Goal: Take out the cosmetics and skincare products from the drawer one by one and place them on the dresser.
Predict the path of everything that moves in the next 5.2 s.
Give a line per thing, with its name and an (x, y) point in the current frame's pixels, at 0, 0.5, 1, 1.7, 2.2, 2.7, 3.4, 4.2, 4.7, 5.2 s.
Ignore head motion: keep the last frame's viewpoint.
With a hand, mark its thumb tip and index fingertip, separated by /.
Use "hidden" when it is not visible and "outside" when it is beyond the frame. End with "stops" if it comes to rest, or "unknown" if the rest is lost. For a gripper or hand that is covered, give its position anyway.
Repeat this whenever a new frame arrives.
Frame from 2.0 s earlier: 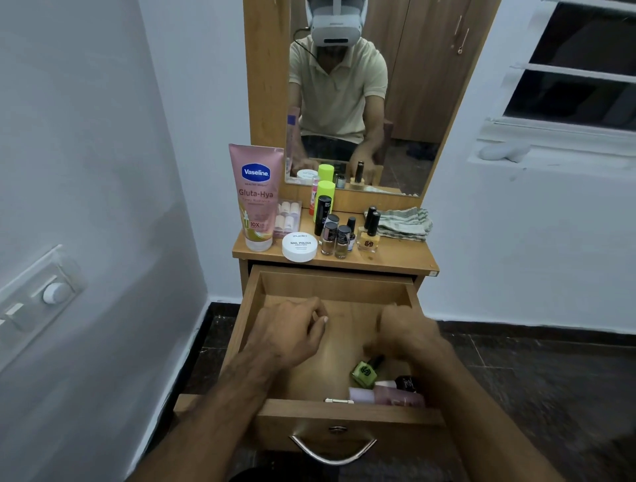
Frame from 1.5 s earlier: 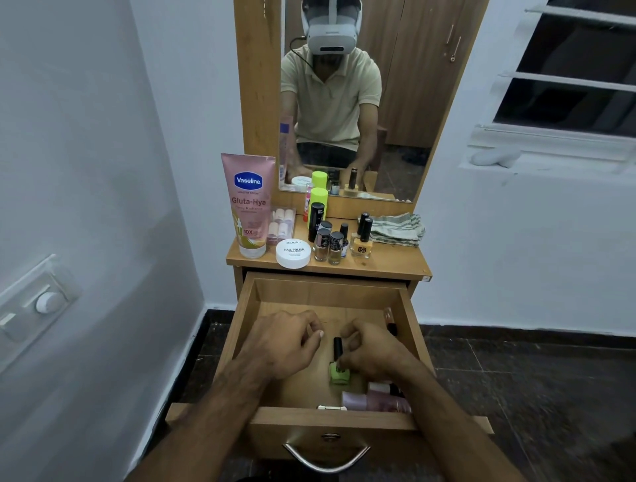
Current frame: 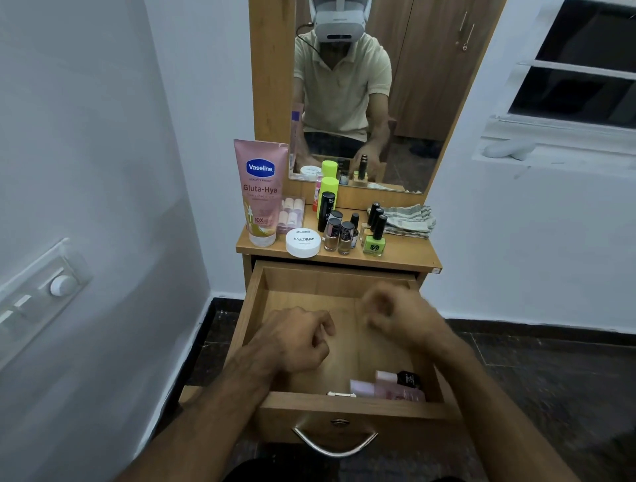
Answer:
pink bottle with pale cap: (388, 391) (357, 367) (349, 299) (404, 251) (397, 214) stops
dark nail polish with white cap: (400, 379) (400, 379) (400, 379) (400, 379) (400, 379) (401, 315) (401, 243) (392, 238) stops
lip gloss tube with black cap: (399, 312) (399, 312) (399, 312) (399, 312) (399, 312) (399, 312) (399, 312) (376, 323) (362, 330) (333, 319)
left hand: (324, 340)/(335, 327) (326, 344)/(332, 332) (328, 308)/(321, 300) (318, 300)/(320, 281) (314, 311)/(322, 292) (316, 317)/(323, 292) (314, 316)/(322, 291) (318, 318)/(324, 293) (317, 318)/(323, 295) (324, 311)/(329, 287)
right hand: (364, 318)/(363, 299) (344, 358)/(339, 347) (358, 296)/(360, 286) (394, 262)/(403, 249) (394, 232)/(403, 220) (385, 353)/(389, 349) (396, 238)/(406, 226) (385, 318)/(383, 314) (361, 319)/(356, 321) (340, 324)/(341, 309)

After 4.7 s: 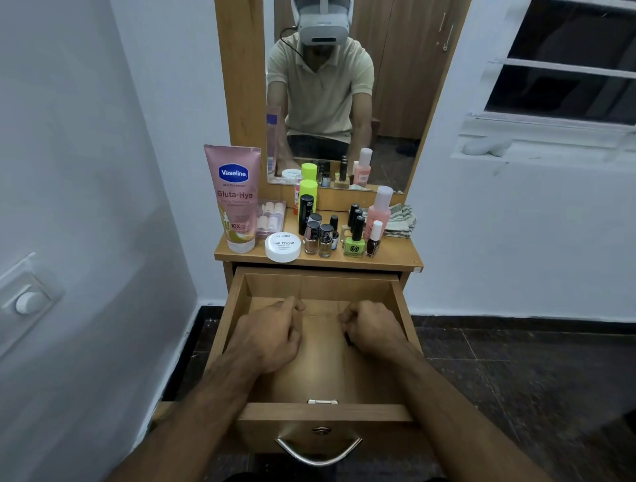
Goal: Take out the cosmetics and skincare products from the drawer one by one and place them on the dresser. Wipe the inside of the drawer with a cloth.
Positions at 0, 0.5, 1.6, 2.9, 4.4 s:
lip gloss tube with black cap: (347, 333) (317, 323) (325, 295) (384, 242) (384, 242)
striped cloth: (401, 221) (401, 221) (401, 221) (401, 221) (351, 298)
left hand: (300, 324)/(305, 300) (307, 316)/(311, 292) (315, 309)/(314, 306) (310, 317)/(311, 312) (303, 319)/(308, 312)
right hand: (346, 322)/(341, 325) (324, 329)/(325, 313) (324, 300)/(321, 286) (408, 255)/(414, 227) (369, 301)/(373, 290)

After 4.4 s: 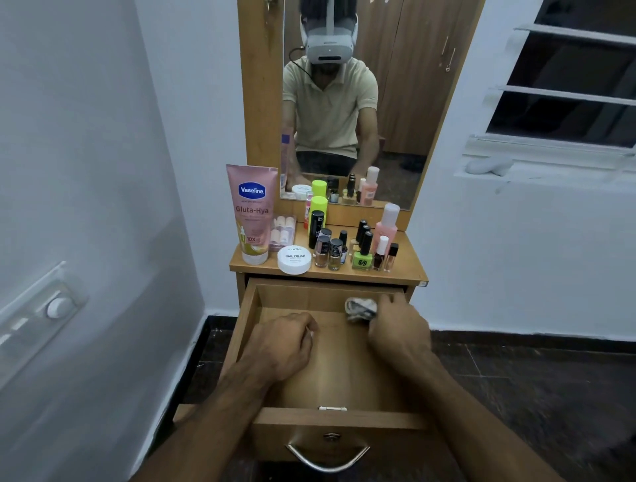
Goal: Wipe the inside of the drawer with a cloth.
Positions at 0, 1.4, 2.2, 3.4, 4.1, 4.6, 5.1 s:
striped cloth: (362, 309) (259, 318) (273, 388) (287, 385) (333, 391) (359, 331) (316, 337)
left hand: (313, 329)/(318, 323) (250, 312)/(243, 291) (251, 304)/(246, 292) (250, 305)/(242, 294) (249, 306)/(243, 293) (246, 315)/(242, 295) (245, 311)/(241, 292)
right hand: (376, 313)/(380, 303) (261, 328)/(255, 318) (291, 395)/(276, 406) (276, 400)/(275, 399) (315, 402)/(311, 400) (361, 326)/(364, 324) (325, 327)/(323, 323)

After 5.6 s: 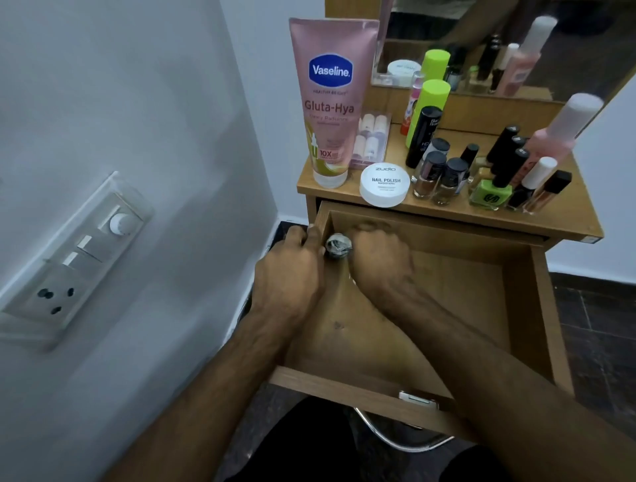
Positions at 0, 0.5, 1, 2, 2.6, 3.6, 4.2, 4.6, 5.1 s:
striped cloth: (340, 246) (334, 272) (338, 353) (460, 379) (360, 351) (325, 239) (304, 292) (307, 236) (321, 287)
left hand: (319, 247)/(310, 220) (295, 279)/(290, 263) (300, 279)/(300, 293) (299, 277)/(303, 276) (246, 271)/(263, 266) (252, 275)/(245, 263) (257, 281)/(249, 265) (272, 300)/(259, 261) (275, 302)/(265, 268)
right hand: (357, 247)/(351, 236) (340, 270)/(326, 253) (321, 352)/(319, 349) (420, 381)/(419, 375) (332, 360)/(335, 349) (314, 224)/(318, 207) (327, 304)/(293, 274) (326, 268)/(302, 218) (337, 280)/(300, 257)

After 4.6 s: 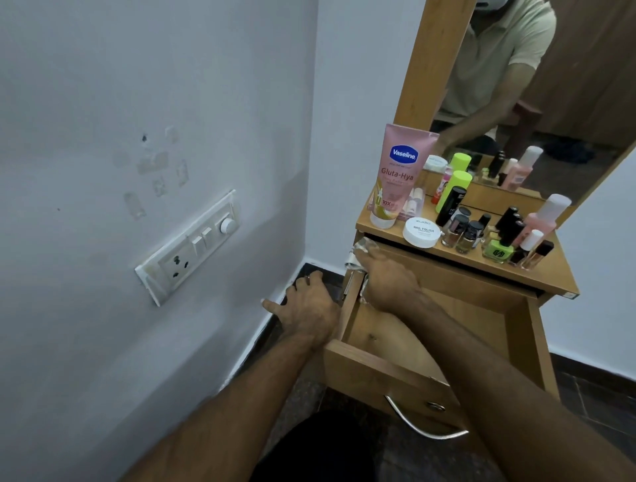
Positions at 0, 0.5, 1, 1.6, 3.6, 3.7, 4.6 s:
striped cloth: (358, 260) (368, 297) (505, 395) (423, 364) hidden (498, 380) (378, 343)
left hand: (327, 302)/(317, 273) (328, 304)/(321, 280) (352, 286)/(327, 290) (347, 286)/(332, 295) (355, 288)/(337, 299) (357, 286)/(335, 296) (356, 285)/(330, 296)
right hand: (370, 286)/(355, 247) (382, 293)/(354, 273) (484, 377)/(482, 370) (400, 369)/(397, 364) unknown

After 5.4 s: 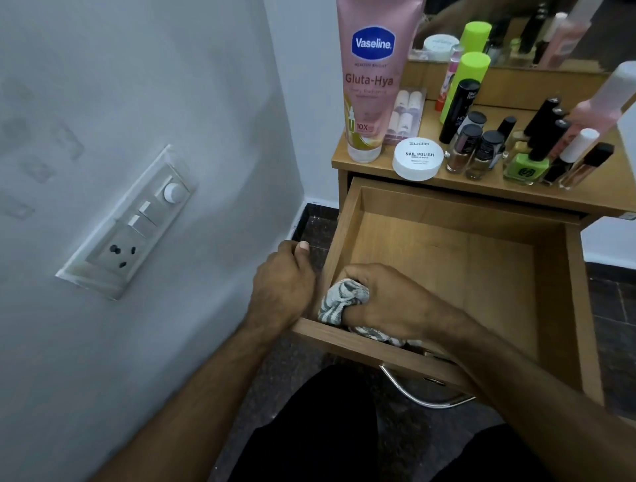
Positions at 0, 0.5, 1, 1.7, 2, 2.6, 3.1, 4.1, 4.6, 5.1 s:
striped cloth: (350, 306) (352, 204) (343, 241) (494, 254) (463, 237) (415, 241) (364, 279) (369, 241) (383, 239) (361, 221)
left hand: (302, 240)/(301, 248) (296, 240)/(297, 249) (305, 245)/(304, 248) (319, 246)/(306, 254) (315, 249)/(303, 254) (297, 239)/(291, 228) (292, 241)/(285, 233) (319, 238)/(307, 253) (319, 245)/(306, 252) (322, 243)/(304, 249)
right hand: (339, 317)/(337, 304) (356, 189)/(357, 172) (351, 240)/(328, 212) (508, 243)/(512, 256) (475, 240)/(481, 247) (364, 224)/(363, 229) (359, 273)/(364, 260) (363, 218)/(382, 228) (381, 220)/(386, 220) (367, 222)/(367, 216)

